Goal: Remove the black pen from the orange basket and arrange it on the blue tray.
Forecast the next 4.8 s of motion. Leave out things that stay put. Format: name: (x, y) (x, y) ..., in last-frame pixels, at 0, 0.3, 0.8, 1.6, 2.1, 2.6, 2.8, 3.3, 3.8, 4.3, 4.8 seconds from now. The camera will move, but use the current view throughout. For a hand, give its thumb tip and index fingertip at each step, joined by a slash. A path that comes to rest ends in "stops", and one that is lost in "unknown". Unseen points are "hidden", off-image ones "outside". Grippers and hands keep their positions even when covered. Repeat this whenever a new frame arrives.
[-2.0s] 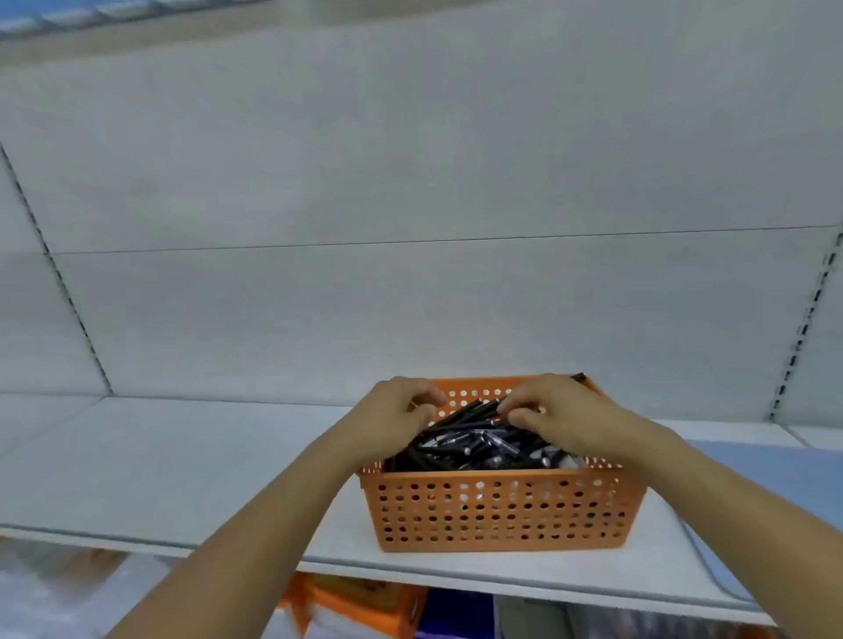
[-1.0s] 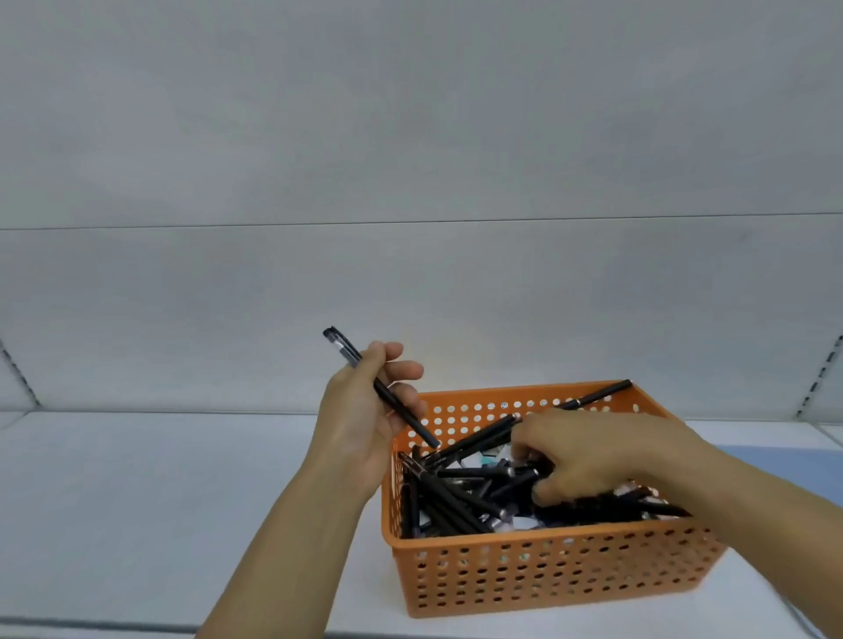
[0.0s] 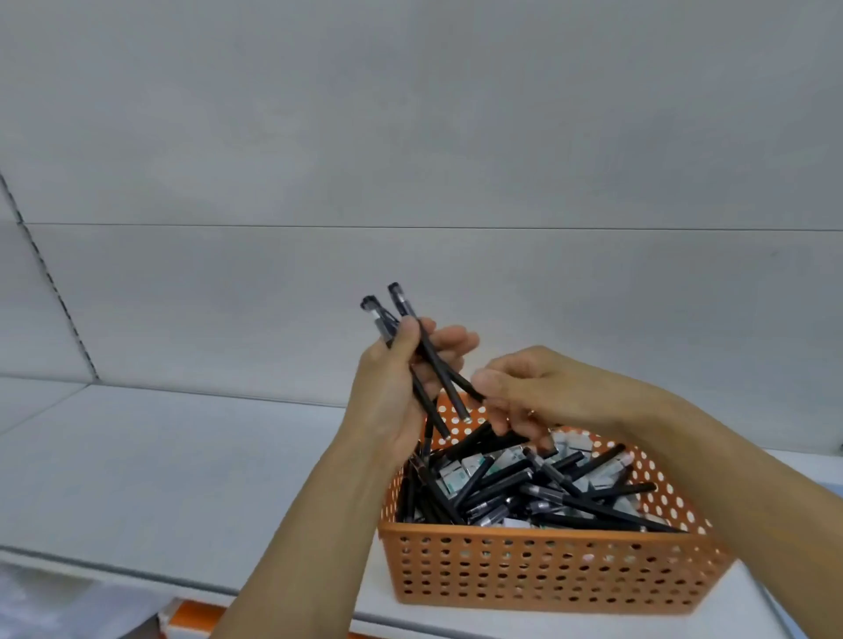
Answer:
bunch of black pens: (419, 361) (399, 391) (400, 393) (450, 337) (342, 382) (349, 381) (362, 384) (432, 354) (518, 360) outside outside
left hand: (413, 320)/(442, 325) (394, 351)/(420, 357) (390, 346)/(413, 355) (492, 303)/(479, 315) (365, 329)/(376, 343) (376, 335)/(386, 349) (395, 340)/(402, 354) (491, 335)/(498, 351) (583, 378)/(579, 378) (745, 366)/(821, 418) outside
right hand: (469, 375)/(478, 411) (498, 450)/(500, 430) (573, 388)/(601, 417) (522, 328)/(450, 338) (477, 469)/(474, 470) (499, 455)/(500, 459) (565, 374)/(574, 397) (501, 358)/(495, 407) (581, 301)/(491, 334) (818, 303)/(829, 328) outside

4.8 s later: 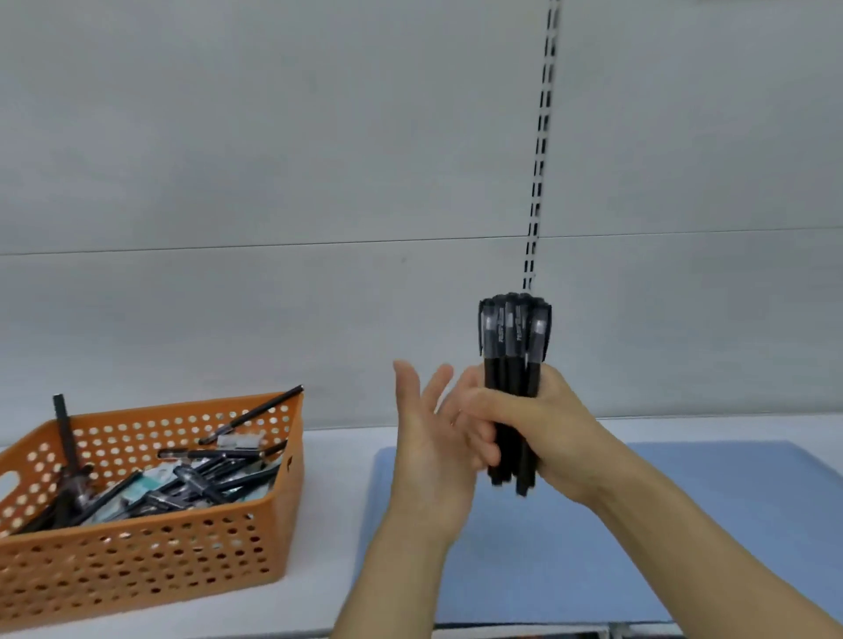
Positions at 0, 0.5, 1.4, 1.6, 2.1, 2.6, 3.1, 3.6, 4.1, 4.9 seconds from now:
bunch of black pens: (512, 393) (649, 399) (701, 481) (684, 490) (686, 502) (464, 478) hidden hidden hidden hidden
bunch of black pens: hidden hidden hidden hidden hidden hidden hidden (60, 400) (35, 435) (61, 401)
left hand: (411, 355)/(477, 365) (658, 392)/(645, 383) (649, 507)/(645, 465) (653, 521)/(648, 483) (632, 518)/(615, 472) (254, 472)/(284, 450) (106, 431)/(133, 421) (64, 367)/(95, 371) (54, 399)/(92, 396) (62, 364)/(83, 360)
right hand: (457, 405)/(487, 421) (559, 442)/(569, 405) (659, 501)/(694, 501) (651, 497)/(690, 495) (659, 509)/(684, 493) (312, 434)/(307, 431) (250, 460)/(248, 447) (102, 467)/(129, 461) (159, 426)/(178, 434) (173, 349)/(128, 376)

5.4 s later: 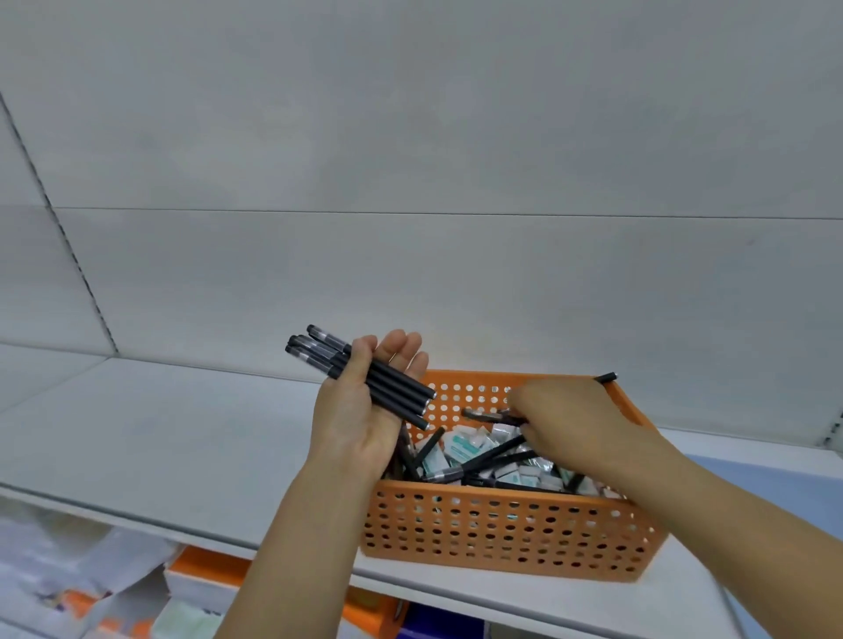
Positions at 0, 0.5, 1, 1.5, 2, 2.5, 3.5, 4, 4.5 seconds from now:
bunch of black pens: (362, 377) (355, 383) (399, 382) (418, 381) (455, 314) (534, 390) outside outside outside
left hand: (365, 341)/(385, 335) (361, 349)/(381, 342) (411, 349)/(413, 337) (424, 338)/(443, 345) (515, 293)/(503, 279) (592, 452)/(564, 433) outside outside outside
right hand: (527, 413)/(523, 418) (504, 396)/(511, 411) (459, 429)/(494, 445) (490, 347)/(494, 365) (549, 346)/(482, 342) (509, 333)/(484, 314) outside outside outside

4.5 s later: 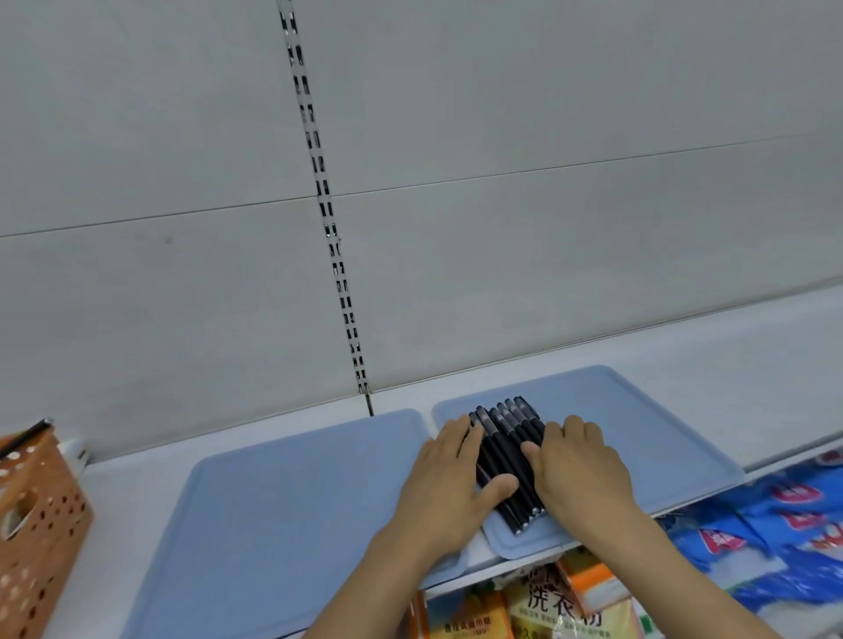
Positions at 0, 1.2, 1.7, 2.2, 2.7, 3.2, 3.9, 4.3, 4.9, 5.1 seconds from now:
left hand: (510, 470)/(478, 411) outside outside outside outside outside outside outside outside outside
right hand: (525, 454)/(555, 451) outside outside outside outside outside outside outside outside outside

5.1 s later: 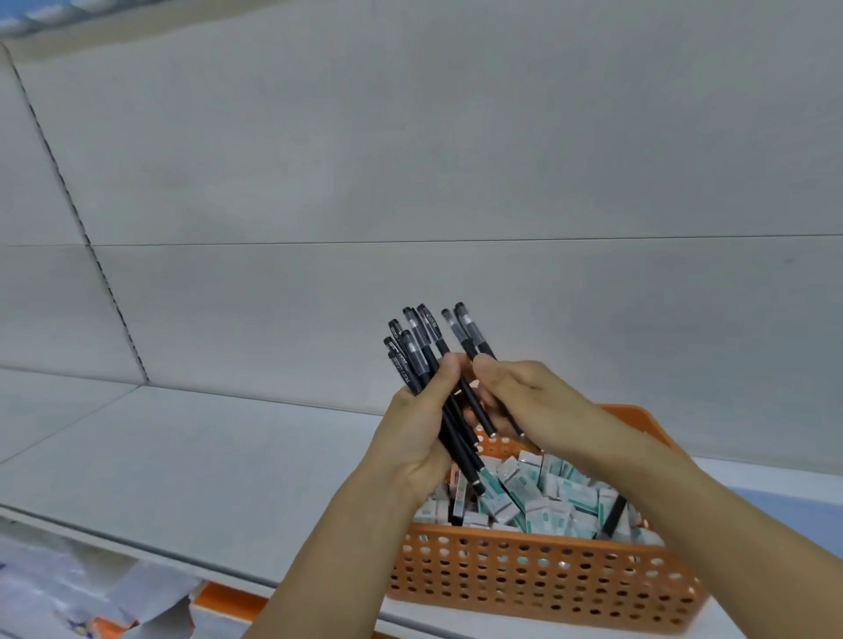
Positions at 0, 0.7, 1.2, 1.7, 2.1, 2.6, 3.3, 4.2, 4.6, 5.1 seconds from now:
orange perforated basket: (551, 524) (551, 524) (551, 524) (551, 524) (551, 524) (551, 524) (551, 524) (551, 524) (551, 524) (529, 511)
bunch of black pens: (439, 395) (453, 364) (525, 431) outside outside outside outside hidden hidden hidden
left hand: (462, 356)/(486, 372) (496, 344)/(489, 327) (600, 473)/(577, 477) outside outside outside outside (801, 494)/(784, 464) (490, 466)/(491, 442) (396, 425)/(392, 421)
right hand: (475, 350)/(478, 412) (537, 371)/(471, 363) (480, 383)/(471, 379) (841, 414)/outside outside outside outside (819, 457)/(789, 438) (623, 511)/(574, 476) (614, 501)/(595, 493)

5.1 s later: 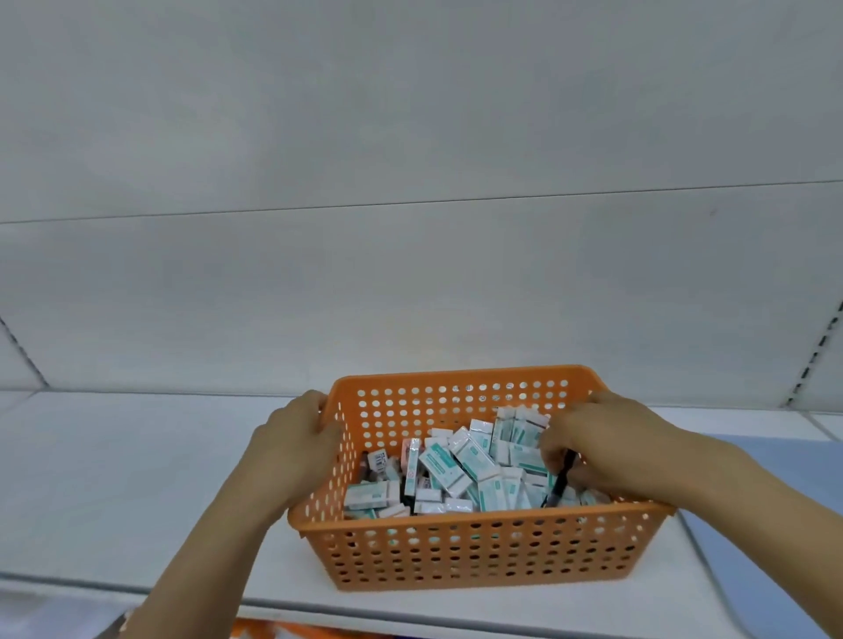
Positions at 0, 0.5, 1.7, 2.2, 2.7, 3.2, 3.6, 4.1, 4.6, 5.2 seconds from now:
orange perforated basket: (481, 481) (497, 453) (498, 418) (493, 413) stops
small bunch of black pens: (560, 478) (539, 428) (499, 442) (414, 377) (359, 379) (350, 382) (420, 393) (499, 364) outside outside
left hand: (337, 409)/(334, 405) (348, 382)/(354, 368) (364, 360)/(337, 324) (399, 334)/(423, 338) (321, 346)/(350, 339) (312, 347)/(339, 340) (402, 338)/(436, 333) (494, 320)/(500, 302) outside outside
right hand: (562, 460)/(543, 455) (546, 424)/(549, 418) (515, 447)/(550, 455) (492, 443)/(531, 463) (490, 437)/(504, 453) (433, 475)/(451, 485) (462, 351)/(454, 374) (632, 327)/(543, 346) outside outside

